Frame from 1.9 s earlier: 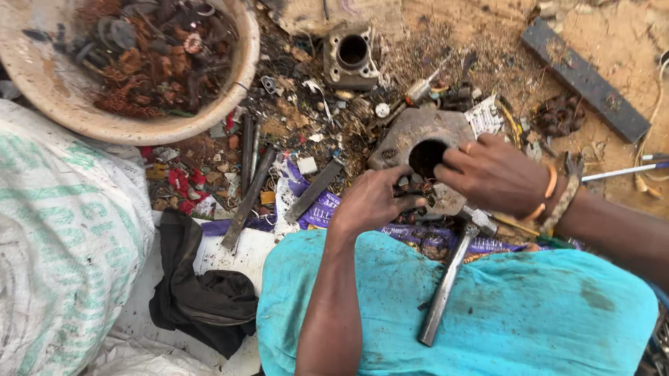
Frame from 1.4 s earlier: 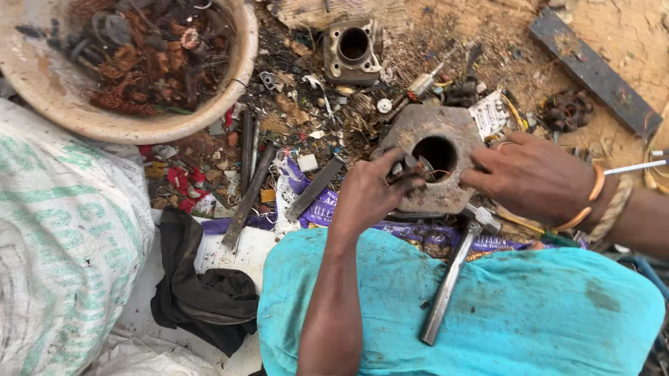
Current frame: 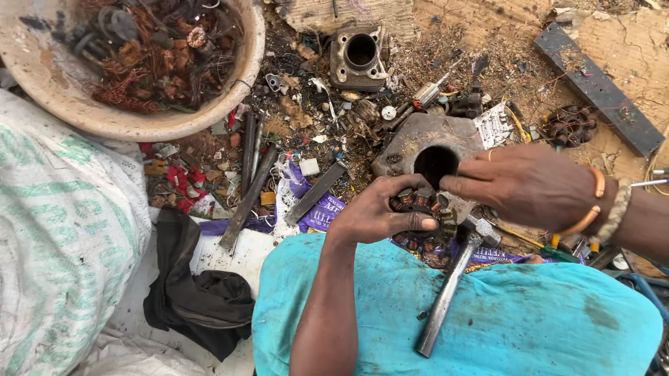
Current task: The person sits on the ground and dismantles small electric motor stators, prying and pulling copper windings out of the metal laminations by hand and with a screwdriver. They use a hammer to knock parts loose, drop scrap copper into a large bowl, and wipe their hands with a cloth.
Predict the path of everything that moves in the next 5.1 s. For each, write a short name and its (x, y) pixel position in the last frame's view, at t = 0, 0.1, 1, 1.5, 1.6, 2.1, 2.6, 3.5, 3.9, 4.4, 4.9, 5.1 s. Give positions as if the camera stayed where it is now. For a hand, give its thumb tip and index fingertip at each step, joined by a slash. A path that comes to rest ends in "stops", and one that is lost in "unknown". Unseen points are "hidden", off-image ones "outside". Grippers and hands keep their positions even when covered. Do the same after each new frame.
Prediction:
round stator with copper windings: (423, 212) (423, 212) (422, 199) (402, 173) (400, 170) (383, 160) (384, 159) (378, 163) (381, 163) (388, 162) (383, 158) (390, 165)
left hand: (434, 230)/(432, 191) (434, 233)/(432, 200) (440, 212)/(435, 175) (393, 147)/(397, 153) (393, 149)/(394, 156) (379, 142)/(373, 149) (380, 141)/(370, 146) (388, 145)/(372, 147) (388, 146)/(376, 145) (394, 140)/(381, 144) (384, 140)/(373, 146) (389, 147)/(376, 149)
right hand: (490, 193)/(446, 180) (485, 183)/(452, 175) (503, 166)/(475, 152) (514, 189)/(475, 171) (505, 182)/(471, 165) (480, 183)/(455, 171) (455, 193)/(439, 167) (490, 191)/(483, 177) (516, 208)/(514, 198) (537, 149)/(513, 125) (473, 201)/(444, 180) (477, 157)/(455, 146)

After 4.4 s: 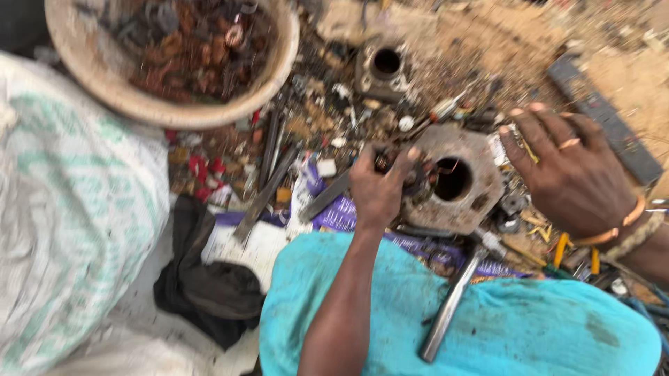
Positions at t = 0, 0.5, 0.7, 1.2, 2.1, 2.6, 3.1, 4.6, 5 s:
round stator with copper windings: (406, 169) (402, 165) (408, 172) (391, 166) (371, 164) (396, 164) (399, 162) (383, 164) (400, 166)
left hand: (414, 149)/(400, 152) (405, 148)/(392, 154) (409, 155)/(395, 157) (406, 152)/(392, 152) (387, 149)/(373, 148) (398, 146)/(390, 149) (396, 145)/(390, 152) (397, 146)/(383, 149) (413, 153)/(399, 153)
right hand: (546, 169)/(526, 145) (483, 213)/(456, 192) (491, 171)/(470, 160) (498, 211)/(471, 197) (492, 279)/(459, 257) (515, 155)/(508, 124) (463, 176)/(441, 162) (483, 217)/(470, 205) (496, 251)/(457, 231)

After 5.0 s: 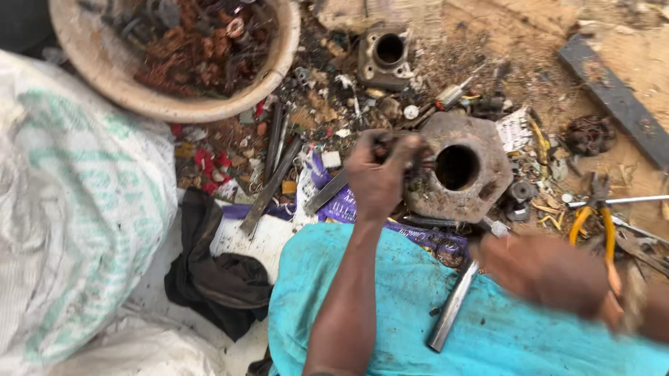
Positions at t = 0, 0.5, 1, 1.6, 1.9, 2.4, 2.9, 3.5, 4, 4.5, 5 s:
round stator with copper windings: (403, 155) (427, 166) (413, 155) (419, 162) (426, 166) (421, 161) (442, 175) (428, 171) (414, 166) (397, 164) (390, 166)
left hand: (416, 140)/(402, 141) (432, 149)/(411, 147) (421, 138)/(409, 143) (426, 145)/(414, 150) (428, 148)/(419, 151) (423, 144)/(409, 148) (452, 160)/(433, 158) (424, 150)/(419, 152) (427, 151)/(408, 153) (407, 140)/(391, 141) (414, 142)/(401, 144)
right hand: (502, 238)/(463, 219) (506, 269)/(471, 250) (490, 156)/(469, 134) (474, 171)/(446, 149) (483, 179)/(461, 153) (484, 167)/(473, 150) (530, 124)/(521, 118) (499, 140)/(493, 129) (502, 158)/(495, 152) (496, 167)/(490, 162) (500, 184)/(491, 178)

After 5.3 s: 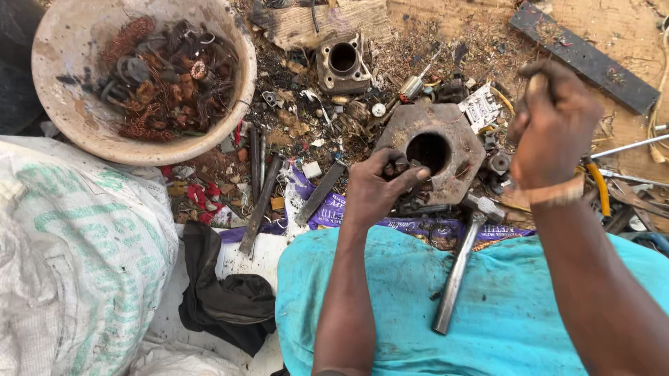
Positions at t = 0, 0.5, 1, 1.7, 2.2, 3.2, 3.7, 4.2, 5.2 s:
round stator with copper windings: (405, 178) (385, 159) (387, 156) (369, 158) (367, 153) (376, 155) (370, 150) (376, 150) (375, 156)
left hand: (421, 171)/(405, 166) (389, 141)/(382, 144) (386, 139)/(381, 141) (379, 137)/(372, 136) (376, 133)/(369, 131) (366, 134)/(369, 135) (367, 131)/(366, 136) (379, 133)/(375, 136) (369, 135)/(367, 137)
right hand: (528, 92)/(516, 90) (531, 178)/(535, 164) (441, 181)/(431, 158) (471, 192)/(439, 180) (472, 201)/(448, 189) (516, 191)/(490, 177) (446, 174)/(414, 142) (451, 140)/(427, 131) (529, 122)/(504, 111)

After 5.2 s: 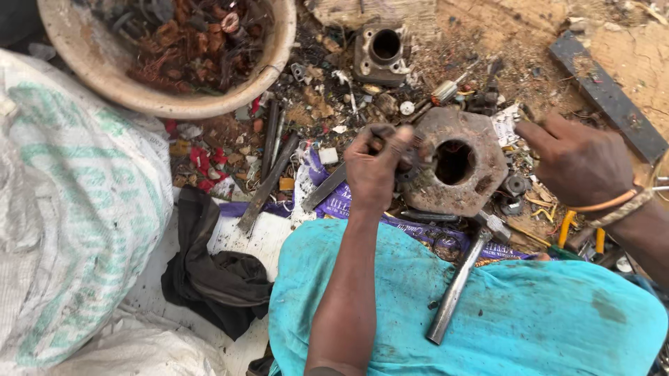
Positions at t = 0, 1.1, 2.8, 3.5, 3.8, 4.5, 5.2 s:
round stator with copper windings: (406, 154) (372, 147) (430, 166) stops
black cloth: (212, 272) (212, 272) (196, 257) (212, 294) stops
left hand: (400, 131)/(394, 133) (363, 123)/(361, 127) (191, 288)/(151, 298) (353, 368)/(351, 345) (338, 373)/(333, 366) (416, 200)/(406, 132) (427, 206)/(410, 144)
right hand: (552, 150)/(530, 135) (588, 69)/(592, 51) (196, 325)/(170, 309) (665, 240)/(561, 194) outside/(659, 143) (601, 217)/(535, 190) (580, 232)/(511, 212)

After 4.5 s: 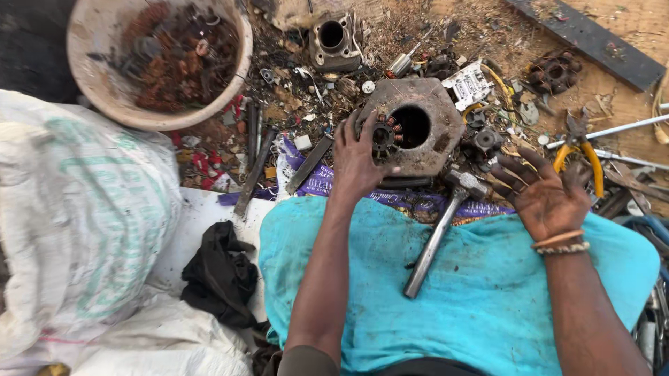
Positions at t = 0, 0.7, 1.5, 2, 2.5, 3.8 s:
round stator with copper windings: (380, 136) (383, 137) (333, 124) (337, 117) (322, 109) (320, 129)
yellow screwdriver with green handle: (534, 196) (534, 196) (534, 196) (531, 204) (545, 249) (411, 230)
left hand: (396, 173)/(373, 110) (405, 176)/(379, 121) (293, 135)/(314, 114) (297, 143)/(321, 105) (285, 129)/(325, 94) (291, 122)/(325, 102)
right hand: (580, 157)/(518, 144) (561, 178)/(499, 171) (609, 176)/(605, 172) (530, 218)/(531, 205) (536, 263)/(547, 250) (431, 256)/(437, 230)

